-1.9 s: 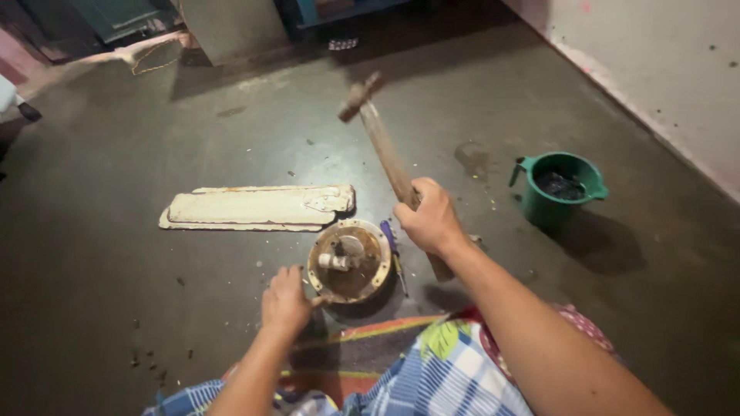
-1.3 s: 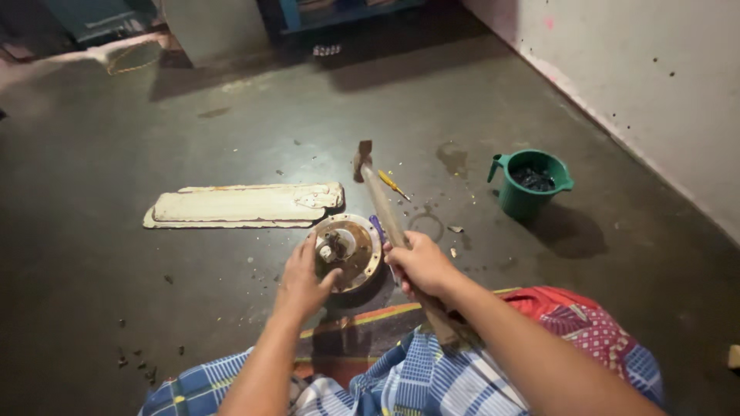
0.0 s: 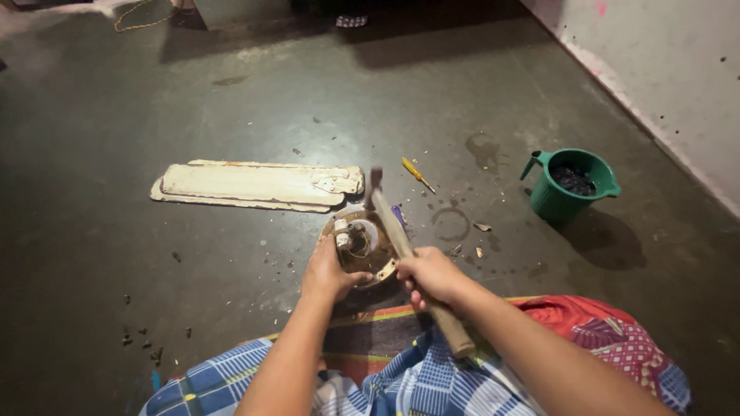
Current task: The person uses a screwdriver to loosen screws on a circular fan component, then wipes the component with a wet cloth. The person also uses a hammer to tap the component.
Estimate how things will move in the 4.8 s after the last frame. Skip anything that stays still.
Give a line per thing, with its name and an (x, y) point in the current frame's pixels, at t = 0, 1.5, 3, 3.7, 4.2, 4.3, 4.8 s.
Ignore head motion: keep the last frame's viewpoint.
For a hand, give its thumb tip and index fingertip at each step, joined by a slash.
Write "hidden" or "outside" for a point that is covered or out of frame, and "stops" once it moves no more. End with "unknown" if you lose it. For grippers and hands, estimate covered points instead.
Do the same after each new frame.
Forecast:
wooden-handled hammer: (404, 250) (412, 251) (370, 226) (399, 250) (404, 255) (410, 251) (408, 247)
round cream fan motor housing: (361, 248) (365, 253) (327, 242) (321, 232) (328, 233) stops
left hand: (369, 280)/(332, 233) (377, 283)/(335, 261) (350, 270)/(269, 263) (309, 241)/(285, 209) (317, 245)/(296, 212) (318, 245)/(297, 213) (317, 250)/(302, 217)
right hand: (397, 268)/(401, 273) (404, 268)/(406, 274) (360, 245)/(352, 237) (398, 277)/(387, 272) (397, 262)/(400, 278) (405, 260)/(406, 272) (406, 256)/(402, 272)

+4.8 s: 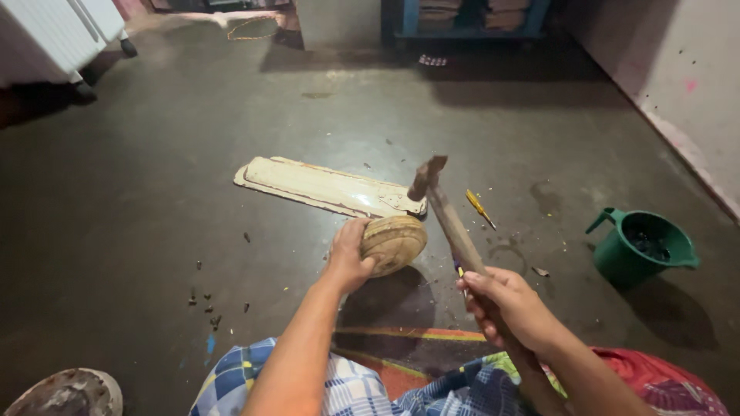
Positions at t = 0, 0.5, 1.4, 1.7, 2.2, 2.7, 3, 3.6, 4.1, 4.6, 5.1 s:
wooden-handled hammer: (474, 268) (464, 277) (469, 282) (469, 281) (476, 276) (480, 262) (460, 273) (462, 277) (469, 266) (471, 278) (471, 277)
round cream fan motor housing: (391, 245) (391, 245) (404, 239) (402, 237) (388, 237) (392, 227) (395, 224) (399, 230) stops
left hand: (378, 256)/(370, 222) (379, 258)/(371, 223) (401, 247)/(375, 221) (404, 253)/(378, 222) (375, 249)/(373, 214) (387, 242)/(374, 200) (386, 237)/(381, 195) (395, 246)/(389, 204) (394, 248)/(390, 206) (390, 244)/(373, 208) (395, 253)/(379, 222)

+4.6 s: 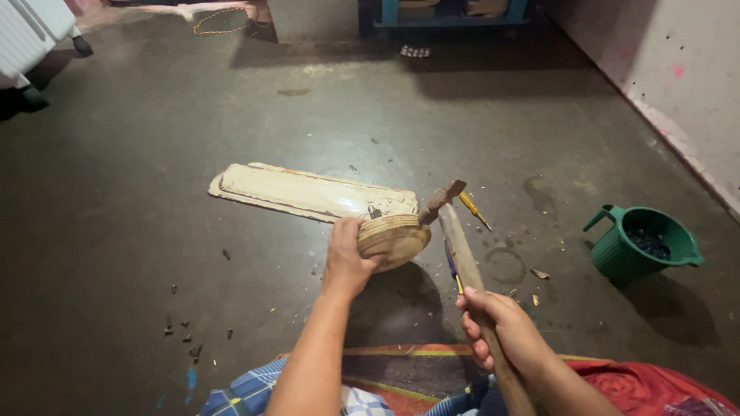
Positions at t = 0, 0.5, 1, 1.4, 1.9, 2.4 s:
wooden-handled hammer: (475, 291) (475, 291) (459, 284) (462, 286) (462, 285) (472, 279)
left hand: (384, 256)/(364, 219) (391, 265)/(372, 233) (395, 264)/(384, 213) (393, 255)/(373, 219) (391, 256)/(373, 218) (394, 264)/(383, 223)

